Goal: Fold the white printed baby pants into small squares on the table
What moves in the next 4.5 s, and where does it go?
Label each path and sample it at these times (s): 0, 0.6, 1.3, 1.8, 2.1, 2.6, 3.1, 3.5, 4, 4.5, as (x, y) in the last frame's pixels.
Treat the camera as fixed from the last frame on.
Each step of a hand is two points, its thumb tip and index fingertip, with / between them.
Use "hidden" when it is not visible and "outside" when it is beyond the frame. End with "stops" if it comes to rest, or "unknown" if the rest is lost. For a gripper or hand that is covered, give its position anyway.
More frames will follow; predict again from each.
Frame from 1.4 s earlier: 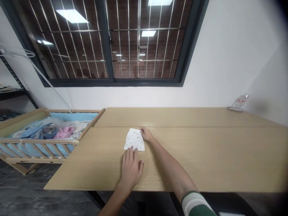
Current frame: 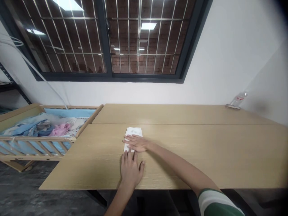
left hand: (141, 160)/(136, 151) (142, 160)/(136, 150) (135, 156)/(134, 150) (125, 149)/(127, 150) (125, 149)/(127, 149) (127, 131)/(128, 133) (127, 132)/(127, 133) (129, 132)/(128, 127) (137, 138)/(135, 130) (135, 139)/(131, 130)
right hand: (128, 146)/(123, 141) (131, 133)/(128, 127) (137, 136)/(135, 130) (142, 150)/(139, 146) (144, 147)/(142, 147) (143, 131)/(142, 135) (142, 131)/(141, 131) (142, 131)/(141, 126) (131, 142)/(130, 131) (136, 138)/(136, 130)

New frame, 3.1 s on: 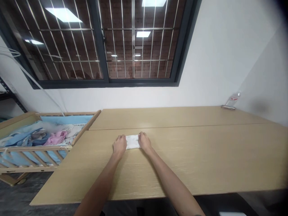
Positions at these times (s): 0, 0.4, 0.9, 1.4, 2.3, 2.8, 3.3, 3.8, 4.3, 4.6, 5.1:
white baby pants with gray print: (133, 142) (133, 142) (133, 141) (133, 141) (132, 141) (133, 139) (138, 148) stops
left hand: (124, 137)/(125, 138) (127, 137)/(126, 132) (135, 143)/(133, 134) (133, 144)/(129, 135) (127, 146)/(130, 139) (126, 141)/(127, 136) (136, 153)/(136, 152) (135, 150)/(134, 151) (148, 163)/(140, 152) stops
right hand: (140, 135)/(139, 135) (139, 135)/(139, 131) (129, 147)/(128, 136) (133, 143)/(134, 134) (139, 144)/(135, 136) (139, 137)/(141, 132) (137, 137)/(141, 133) (139, 135)/(141, 133) (135, 154)/(128, 148) (136, 152)/(130, 148) (134, 141)/(132, 135)

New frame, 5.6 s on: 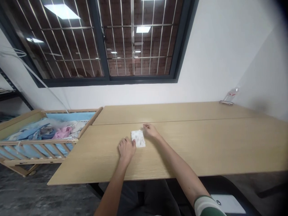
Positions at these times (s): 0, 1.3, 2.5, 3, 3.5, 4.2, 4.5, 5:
white baby pants with green print: hidden hidden hidden hidden (127, 156) (139, 156) (139, 156) (139, 147)

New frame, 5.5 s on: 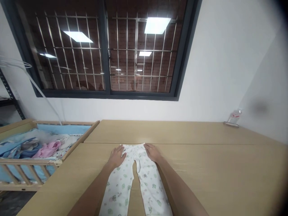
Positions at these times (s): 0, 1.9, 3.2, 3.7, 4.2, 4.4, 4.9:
white baby pants with green print: (135, 174) (132, 175) (119, 183) stops
left hand: (125, 153)/(124, 148) outside (108, 211)/outside outside outside/(116, 212) outside outside/(119, 213)

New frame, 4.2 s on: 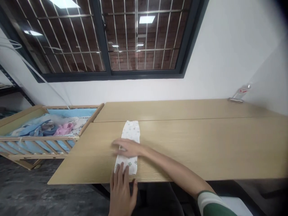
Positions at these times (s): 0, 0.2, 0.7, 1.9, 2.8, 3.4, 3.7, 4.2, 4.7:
white baby pants with green print: (128, 146) (128, 146) (128, 146) (128, 146) (128, 146) (134, 153) (134, 145) (133, 139) (133, 139)
left hand: (131, 179)/(129, 167) (134, 184)/(130, 175) (132, 183)/(132, 168) (133, 183)/(132, 168) (125, 182)/(132, 174) (116, 185)/(130, 179) (120, 163)/(128, 159) (127, 127)/(128, 128) (127, 127)/(128, 126)
right hand: (116, 151)/(112, 144) (119, 176)/(108, 168) (122, 161)/(115, 152) (127, 128)/(124, 122) (141, 185)/(135, 174) (147, 182)/(140, 176) (146, 160)/(141, 155) (138, 128)/(135, 128) (137, 127)/(135, 125)

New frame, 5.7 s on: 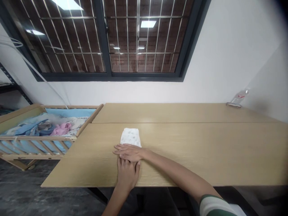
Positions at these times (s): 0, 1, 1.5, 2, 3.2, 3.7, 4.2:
white baby pants with green print: (130, 140) (130, 140) (130, 140) (132, 142) (135, 137) stops
left hand: (137, 162)/(134, 155) (137, 161)/(133, 150) (125, 155)/(127, 152) (123, 152)/(124, 154) (132, 133)/(130, 126) (138, 139)/(135, 130) (135, 139)/(131, 131)
right hand: (120, 157)/(113, 153) (125, 136)/(122, 131) (136, 153)/(135, 149) (142, 151)/(139, 151) (141, 132)/(140, 126) (133, 142)/(131, 132) (136, 140)/(137, 132)

